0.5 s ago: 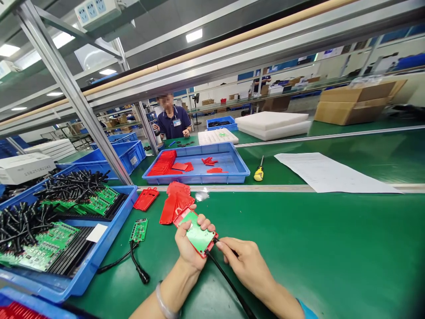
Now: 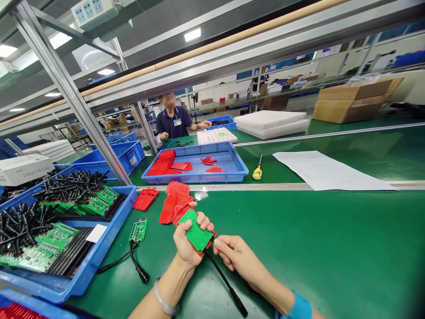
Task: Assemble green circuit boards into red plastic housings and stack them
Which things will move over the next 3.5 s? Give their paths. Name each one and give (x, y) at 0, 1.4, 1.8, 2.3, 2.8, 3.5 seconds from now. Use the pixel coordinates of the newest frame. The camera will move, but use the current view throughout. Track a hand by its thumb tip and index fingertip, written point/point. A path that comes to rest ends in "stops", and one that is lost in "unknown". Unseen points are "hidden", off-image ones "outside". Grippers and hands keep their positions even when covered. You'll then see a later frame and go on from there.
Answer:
green circuit board with black cables: (197, 231) (218, 223) (233, 233) (233, 229) (229, 224) (215, 217)
red plastic housing: (195, 230) (217, 220) (234, 230) (234, 227) (230, 222) (215, 215)
left hand: (193, 222)/(196, 210) (223, 231)/(223, 223) (239, 247)/(235, 232) (233, 241)/(224, 237) (232, 233)/(220, 231) (220, 226)/(210, 225)
right hand: (212, 239)/(214, 256) (221, 232)/(216, 228) (230, 221)/(224, 217) (225, 228)/(228, 217) (227, 221)/(225, 214) (218, 237)/(215, 219)

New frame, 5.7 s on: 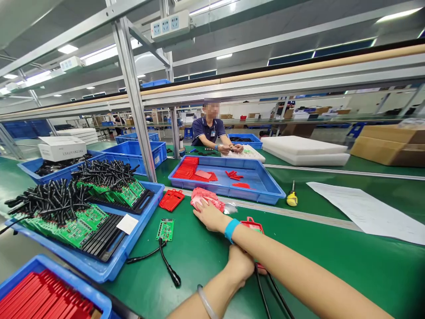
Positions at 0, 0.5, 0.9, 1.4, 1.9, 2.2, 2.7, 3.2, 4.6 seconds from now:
red plastic housing: hidden hidden hidden (258, 244) (267, 254) (271, 257) (266, 260) (280, 256) (272, 263)
flat red plastic cover: hidden (204, 208) (201, 197) (274, 240) (268, 253) (271, 256) (264, 256) (279, 254) (272, 268)
right hand: (202, 220)/(194, 212) (199, 218)/(196, 209) (200, 202)/(201, 200) (275, 231)/(272, 213) (271, 247)/(269, 227) (272, 248)/(270, 229) (281, 241)/(270, 246) (282, 239)/(281, 250) (282, 264)/(283, 266)

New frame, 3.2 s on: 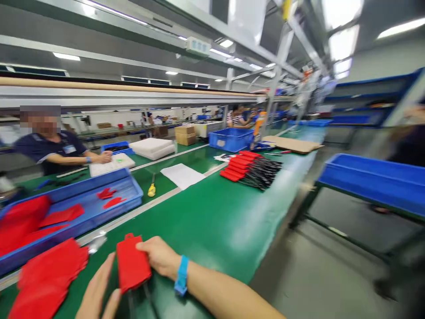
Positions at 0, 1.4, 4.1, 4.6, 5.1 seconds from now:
red plastic housing: (134, 264) (114, 294) (226, 178) hidden hidden
flat red plastic cover: (133, 262) (113, 299) (226, 177) hidden hidden
left hand: (125, 290)/(123, 260) (107, 288)/(113, 286) unknown
right hand: (132, 246)/(136, 256) (120, 285)/(126, 282) (224, 183)/(226, 177) unknown

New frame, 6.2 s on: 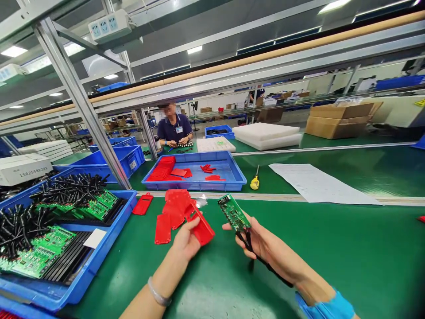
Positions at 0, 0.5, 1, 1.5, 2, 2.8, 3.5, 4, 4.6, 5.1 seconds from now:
green circuit board with black cables: (234, 214) (212, 232) (207, 240) (211, 247) (194, 238) stops
red plastic housing: (199, 225) (204, 237) (205, 238) (210, 247) (192, 238) stops
left hand: (199, 218)/(200, 213) (211, 245)/(200, 211) (206, 227)/(198, 213) (213, 236)/(210, 217) (196, 232)/(193, 215) (191, 230)/(191, 218) (196, 230)/(198, 218) (195, 230)/(197, 218) stops
right hand: (244, 219)/(230, 209) (217, 251)/(210, 228) (215, 254)/(209, 234) (215, 245)/(211, 269) (211, 261)/(217, 263) (210, 264)/(210, 275) (212, 269)/(216, 282) (217, 254)/(218, 266) (211, 250)/(215, 271) (211, 248)/(212, 269)

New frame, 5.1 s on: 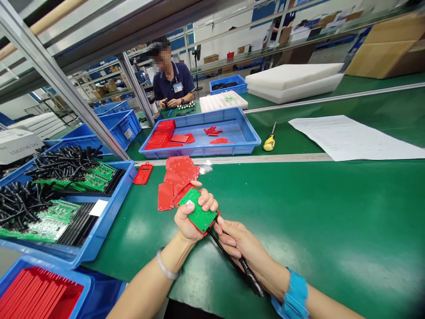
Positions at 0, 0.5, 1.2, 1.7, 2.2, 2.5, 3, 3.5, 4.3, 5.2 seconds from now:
green circuit board with black cables: (199, 210) (209, 211) (224, 193) (216, 193) (225, 199) (226, 196) (224, 198) (223, 194) (224, 195) (226, 199)
red plastic housing: (197, 208) (207, 208) (223, 190) (216, 190) (225, 196) (226, 193) (225, 195) (224, 192) (225, 193) (226, 197)
left hand: (197, 204)/(199, 186) (208, 206)/(219, 189) (225, 203)/(222, 202) (223, 202)/(221, 198) (230, 212)/(226, 199) (229, 210)/(225, 198) (229, 212)/(226, 200) (229, 209)/(225, 195) (229, 211)/(224, 199) (228, 202)/(230, 200)
right hand: (216, 215)/(217, 233) (215, 224)/(218, 219) (224, 205)/(228, 206) (221, 216)/(219, 203) (226, 207)/(224, 199) (227, 205)/(228, 201) (227, 206)/(225, 203) (226, 202)/(225, 199) (224, 199)/(219, 193) (225, 200)/(218, 195)

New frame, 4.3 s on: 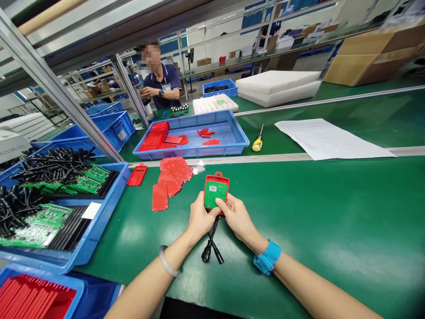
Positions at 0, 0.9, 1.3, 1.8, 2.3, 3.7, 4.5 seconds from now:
green circuit board with black cables: (216, 195) (217, 198) (204, 192) (207, 192) (199, 193) (226, 195) (221, 197)
red plastic housing: (216, 192) (217, 196) (203, 190) (205, 190) (197, 191) (226, 192) (220, 194)
left hand: (220, 210)/(216, 198) (219, 201)/(221, 199) (209, 194)/(210, 192) (210, 194)/(209, 192) (214, 202)/(205, 192) (224, 208)/(215, 205) (224, 203)/(223, 201)
right hand: (216, 199)/(211, 193) (216, 199)/(210, 194) (214, 208)/(206, 198) (215, 201)/(216, 199) (211, 200)/(215, 196) (218, 199)/(217, 194) (223, 192)/(213, 192)

